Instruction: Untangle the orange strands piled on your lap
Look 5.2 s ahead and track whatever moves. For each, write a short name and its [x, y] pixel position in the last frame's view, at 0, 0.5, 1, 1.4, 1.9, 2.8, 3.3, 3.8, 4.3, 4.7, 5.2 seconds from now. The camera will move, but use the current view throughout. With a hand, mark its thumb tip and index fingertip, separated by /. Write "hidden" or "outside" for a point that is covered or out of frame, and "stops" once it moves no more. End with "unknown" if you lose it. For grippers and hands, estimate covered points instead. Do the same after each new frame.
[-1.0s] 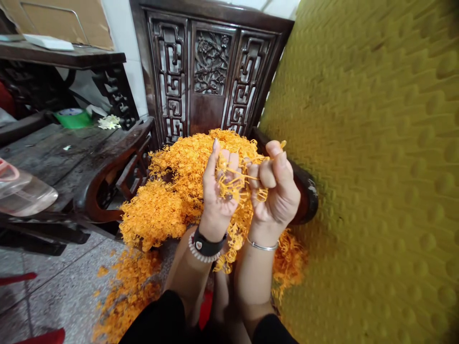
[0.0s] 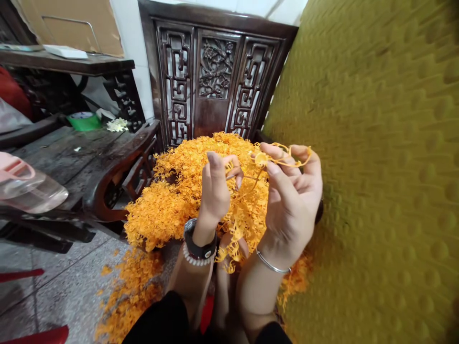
orange plastic flower strand: [255, 186] [245, 196] [238, 197] [240, 187] [258, 182] [227, 206] [218, 226] [221, 217] [221, 231] stops
left hand: [215, 150]/[234, 183] [169, 185]/[171, 182] [159, 198]/[163, 186] [252, 157]/[243, 172] [265, 158]/[255, 184] [227, 168]/[215, 192] [184, 153]/[189, 178] [233, 162]/[235, 152] [235, 160]/[237, 171] [206, 149]/[209, 171] [219, 155]/[227, 163]
right hand: [274, 163]/[292, 147] [270, 158]/[284, 148] [263, 155]/[276, 146] [263, 151]/[277, 144] [294, 151]/[303, 145] [239, 162]/[243, 182] [280, 152]/[277, 181] [254, 156]/[258, 179] [235, 153]/[239, 172] [283, 148]/[274, 172] [227, 159]/[241, 179]

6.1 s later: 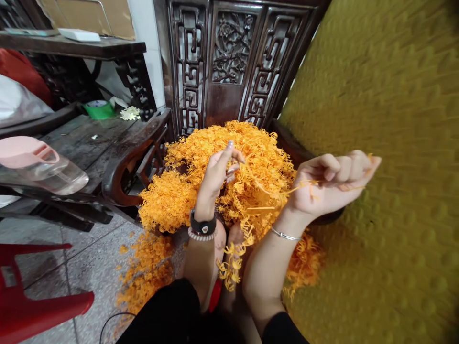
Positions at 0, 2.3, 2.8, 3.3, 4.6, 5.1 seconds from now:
orange plastic flower strand: [240, 220] [228, 200] [296, 177] [314, 186] [225, 211] [110, 235]
orange plastic flower strand: hidden hidden hidden hidden [340, 207] [350, 217]
left hand: [233, 142]/[243, 163] [209, 133]/[222, 150] [261, 173]/[228, 136] [256, 176]/[250, 168] [189, 194]/[195, 196] [76, 166]/[116, 189]
right hand: [299, 159]/[317, 185] [244, 161]/[246, 170] [275, 161]/[252, 161] unknown

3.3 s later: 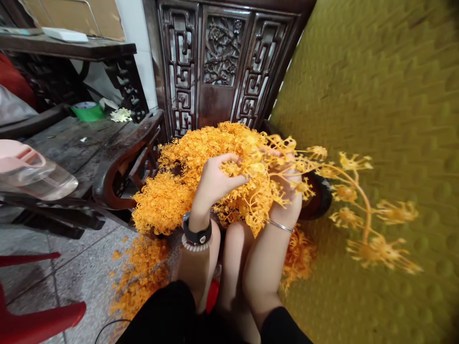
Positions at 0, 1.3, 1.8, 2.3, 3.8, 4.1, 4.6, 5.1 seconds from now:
orange plastic flower strand: [301, 182] [218, 209] [103, 237] [205, 278] [213, 231] [213, 235] [229, 228] [234, 218]
orange plastic flower strand: hidden [326, 201] [336, 210] [357, 192] hidden hidden hidden hidden
left hand: [247, 174]/[242, 166] [183, 193]/[188, 195] [65, 168]/[108, 191] [221, 238]/[198, 229] [174, 140]/[180, 178] [167, 140]/[175, 177] [211, 167]/[211, 202] [240, 181]/[230, 182]

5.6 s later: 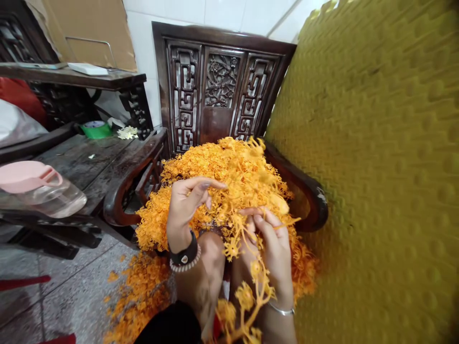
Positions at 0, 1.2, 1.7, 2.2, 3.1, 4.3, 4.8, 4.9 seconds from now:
orange plastic flower strand: [244, 229] [245, 218] [263, 197] [266, 204] hidden [272, 203] [264, 194] [262, 195]
left hand: [210, 183]/[220, 186] [233, 168]/[227, 162] [225, 167]/[234, 176] [227, 189]/[251, 189] [135, 171]/[156, 178] [161, 197]/[165, 199] [156, 201]/[165, 199] unknown
right hand: [252, 215]/[240, 218] [234, 175]/[231, 186] [290, 159]/[277, 166] [300, 167]/[288, 184] unknown

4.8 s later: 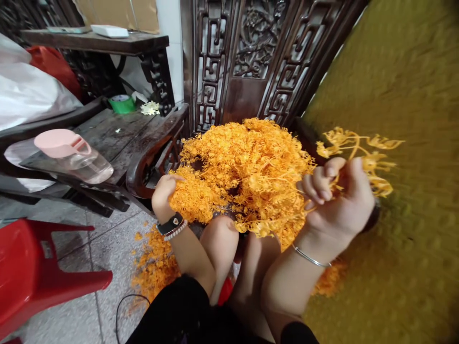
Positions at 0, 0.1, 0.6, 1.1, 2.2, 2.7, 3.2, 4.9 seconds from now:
orange plastic flower strand: [301, 186] [299, 188] [293, 195] [280, 202] [282, 221] [281, 231] [283, 228] [270, 235]
right hand: [358, 156]/[334, 176] [359, 156]/[331, 178] [316, 176]/[302, 218] [281, 176]/[282, 185] [378, 193]/[345, 213] [283, 200]/[296, 218] [296, 201]/[309, 225] [268, 199]/[281, 216]

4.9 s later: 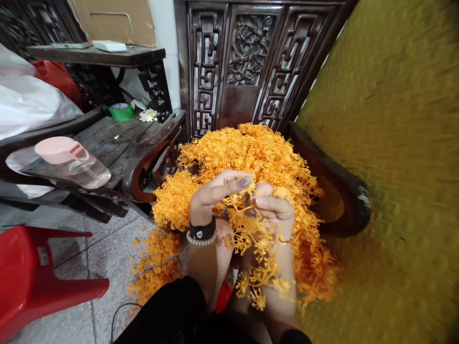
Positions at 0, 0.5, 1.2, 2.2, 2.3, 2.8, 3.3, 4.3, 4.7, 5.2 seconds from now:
orange plastic flower strand: [257, 234] [255, 218] [276, 220] [281, 235] [281, 221] [284, 230] [298, 228] [294, 229] [291, 228] [275, 214]
left hand: [248, 180]/[241, 187] [258, 160]/[251, 173] [252, 154]/[263, 162] [242, 148]/[252, 171] [273, 154]/[282, 166] [298, 167]/[282, 197] [306, 175]/[321, 180] [319, 190]/[305, 210] [275, 170]/[291, 184] [305, 188]/[278, 192]
right hand: [254, 199]/[269, 216] [253, 187]/[256, 199] [318, 182]/[322, 209] [367, 174]/[337, 211] [351, 169]/[326, 203] [334, 172]/[329, 212] [391, 175]/[348, 154] [374, 176]/[346, 192] [379, 171]/[342, 174] [287, 168]/[292, 187]

